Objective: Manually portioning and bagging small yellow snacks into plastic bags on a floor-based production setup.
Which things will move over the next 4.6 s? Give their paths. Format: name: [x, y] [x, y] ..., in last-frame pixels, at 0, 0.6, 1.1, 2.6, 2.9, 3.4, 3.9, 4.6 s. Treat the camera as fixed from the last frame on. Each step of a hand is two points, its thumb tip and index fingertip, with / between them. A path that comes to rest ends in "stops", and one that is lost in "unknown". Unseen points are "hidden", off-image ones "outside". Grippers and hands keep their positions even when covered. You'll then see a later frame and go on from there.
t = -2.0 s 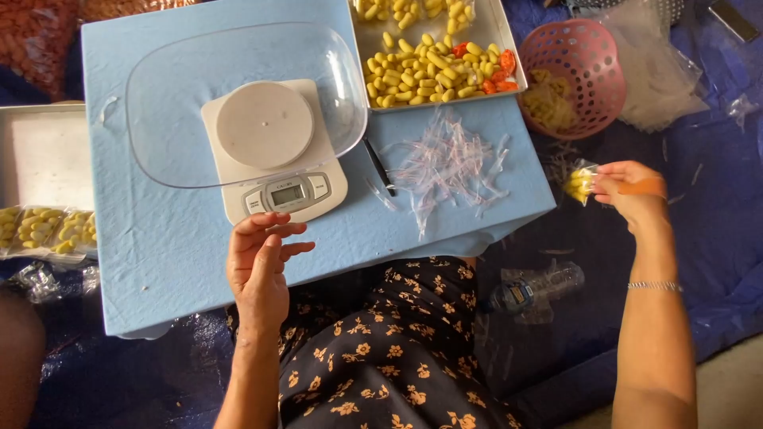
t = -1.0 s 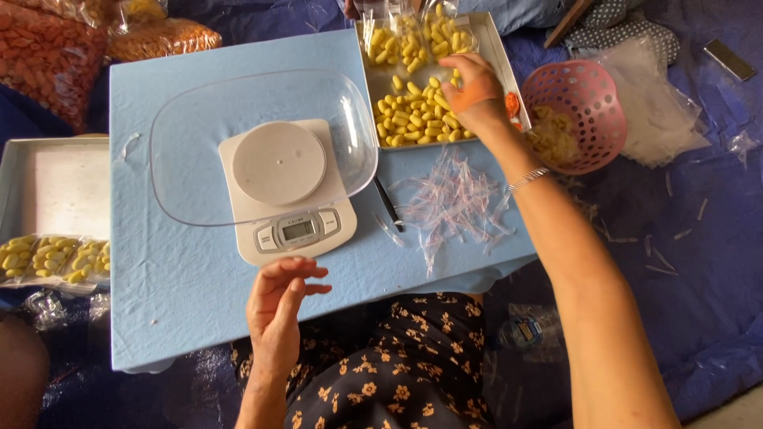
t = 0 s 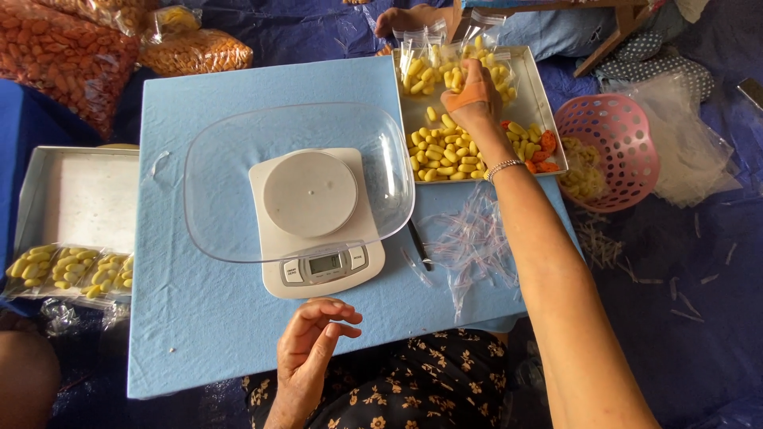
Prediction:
small clear bag of yellow snacks: [454, 77] [414, 209] [348, 290] [389, 332] [397, 333] [404, 328] [399, 328] [401, 314]
thin plastic adhesive backing strip: hidden hidden hidden hidden [399, 324] [479, 233] hidden hidden
left hand: [332, 325]/[341, 313] [381, 332]/[354, 265] [372, 336]/[331, 269] [406, 358]/[405, 311] [411, 371]/[410, 304] [414, 368]/[414, 302] [415, 360]/[410, 293] [413, 358]/[396, 285]
right hand: [452, 93]/[463, 66] [412, 242]/[417, 193] [383, 350]/[377, 296] [398, 306]/[396, 314] [415, 298]/[416, 306] [490, 224]/[491, 231] [411, 299]/[416, 300] [511, 213]/[503, 209]

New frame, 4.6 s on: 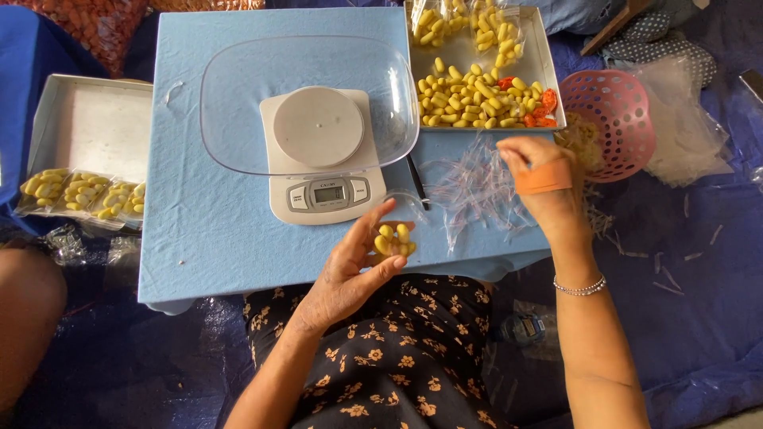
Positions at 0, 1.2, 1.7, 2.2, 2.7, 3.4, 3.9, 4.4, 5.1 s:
small clear bag of yellow snacks: [395, 238] [382, 229] [380, 233] [382, 229] [384, 234] [381, 241] [389, 239] [374, 247] [498, 205]
left hand: [404, 261]/[393, 198] [390, 242]/[375, 195] [356, 226]/[366, 195] [359, 213]/[367, 205] [355, 216]/[359, 202] [344, 215]/[359, 222] [382, 234]/[366, 233] [358, 229]/[352, 214] [340, 227]/[343, 214]
right hand: [504, 150]/[497, 146] [420, 219]/[414, 201] [404, 211]/[400, 208] [406, 213]/[403, 211] [411, 210]/[407, 205] [413, 214]/[402, 226] [386, 237]/[393, 205] [457, 228]/[452, 216] [529, 203]/[532, 195]

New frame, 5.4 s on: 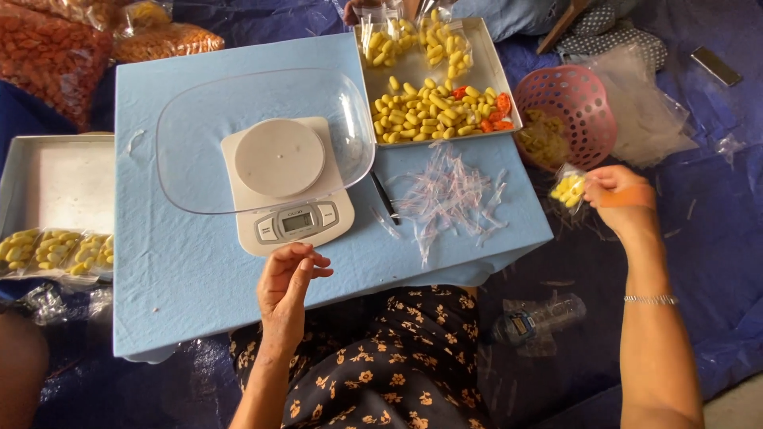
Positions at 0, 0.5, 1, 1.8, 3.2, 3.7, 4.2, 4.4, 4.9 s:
small clear bag of yellow snacks: [459, 60] [459, 60] [459, 51] [436, 41] [298, 246] [317, 252] [329, 264] [330, 268] [358, 266]
left hand: [307, 262]/[312, 252] [311, 257]/[318, 247] [311, 262]/[318, 255] [335, 256]/[342, 236] [332, 252]/[302, 201] [346, 269]/[327, 216] [355, 271]/[338, 212] [356, 275]/[348, 221] [368, 279]/[367, 227]
right hand: [590, 183]/[586, 177] [580, 117]/[591, 107] [444, 67]/[477, 35] [427, 75]/[440, 41] [347, 235]/[339, 193] [327, 218]/[312, 215] [321, 226]/[327, 225] [330, 229]/[340, 233] [361, 213]/[365, 216]

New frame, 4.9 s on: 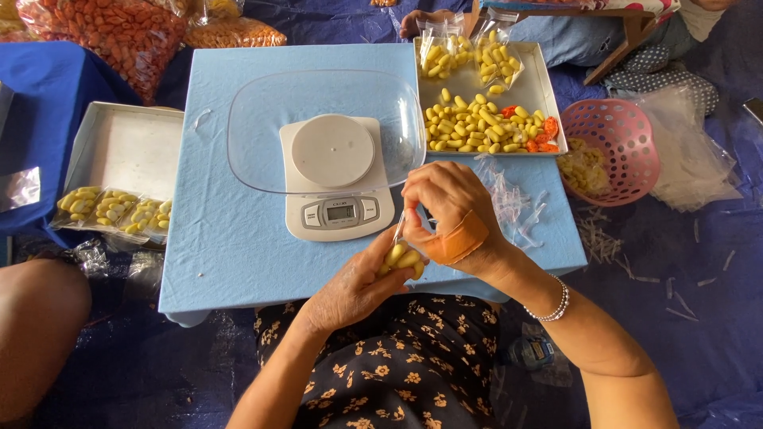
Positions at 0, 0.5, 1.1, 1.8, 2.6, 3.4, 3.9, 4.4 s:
small clear bag of yellow snacks: [403, 257] [399, 252] [380, 234] [381, 234] [390, 234] [397, 238] [398, 247] [393, 252]
thin plastic adhesive backing strip: [399, 228] [491, 157] [490, 185] [488, 179] hidden hidden hidden hidden
left hand: [409, 272]/[413, 223] [409, 272]/[404, 212] [393, 246]/[380, 196] [394, 253]/[381, 198] [396, 255]/[385, 202] [367, 222]/[369, 218] [368, 229]/[372, 218] [358, 226]/[368, 235]
right hand: [411, 209]/[414, 212] [502, 147]/[502, 147] [499, 183]/[501, 182] [504, 174]/[495, 159] [408, 221]/[406, 220] [419, 218]/[417, 217] [420, 223]/[417, 223] [424, 236]/[408, 243]

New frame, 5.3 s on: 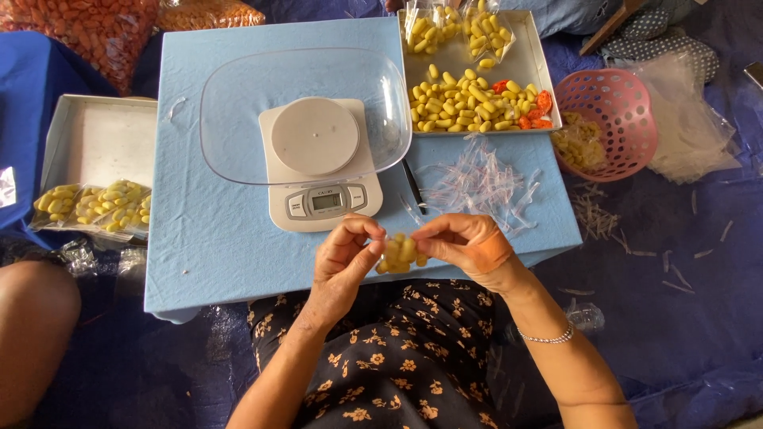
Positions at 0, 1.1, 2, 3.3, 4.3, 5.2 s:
small clear bag of yellow snacks: [490, 42] [490, 42] [487, 36] [370, 235] [377, 253] [397, 271]
thin plastic adhesive backing strip: hidden hidden hidden hidden [383, 221] [478, 144]
left hand: [371, 239]/[376, 234] [330, 242]/[338, 227] [346, 235]/[362, 232] [402, 260]/[393, 194] [399, 281]/[397, 212] [412, 295]/[423, 228]
right hand: [421, 243]/[415, 235] [576, 98]/[579, 83] [493, 57]/[508, 34] [390, 213]/[374, 201] [391, 209]/[391, 212] [488, 137]/[490, 143]

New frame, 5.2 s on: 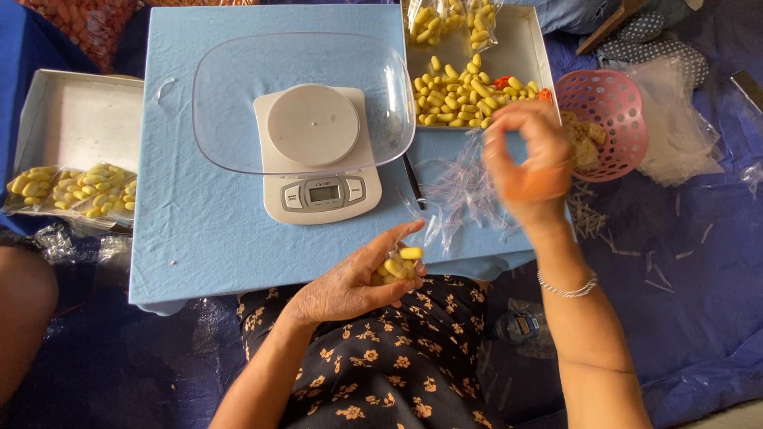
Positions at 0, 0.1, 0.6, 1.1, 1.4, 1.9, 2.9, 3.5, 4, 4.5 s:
small clear bag of yellow snacks: [399, 265] [395, 262] [385, 243] [385, 242] [390, 238] [389, 239] [393, 233] [391, 240] [393, 245] [397, 244]
thin plastic adhesive backing strip: [482, 137] [494, 135] [489, 168] hidden hidden hidden hidden hidden hidden hidden
left hand: [410, 290]/[422, 222] [407, 290]/[418, 216] [402, 268]/[399, 200] [398, 267]/[394, 202] [405, 263]/[399, 197] [405, 277]/[395, 200] [363, 213]/[368, 214] [357, 215]/[363, 203] [350, 214]/[367, 220] [379, 230]/[367, 225]
right hand: [492, 130]/[494, 137] [507, 131]/[508, 134] [497, 163]/[506, 165] [525, 164]/[508, 157] [467, 190]/[461, 182] [411, 224]/[407, 221] [423, 215]/[421, 213] [423, 214]/[419, 212] [430, 221]/[412, 227] [408, 228]/[424, 215]

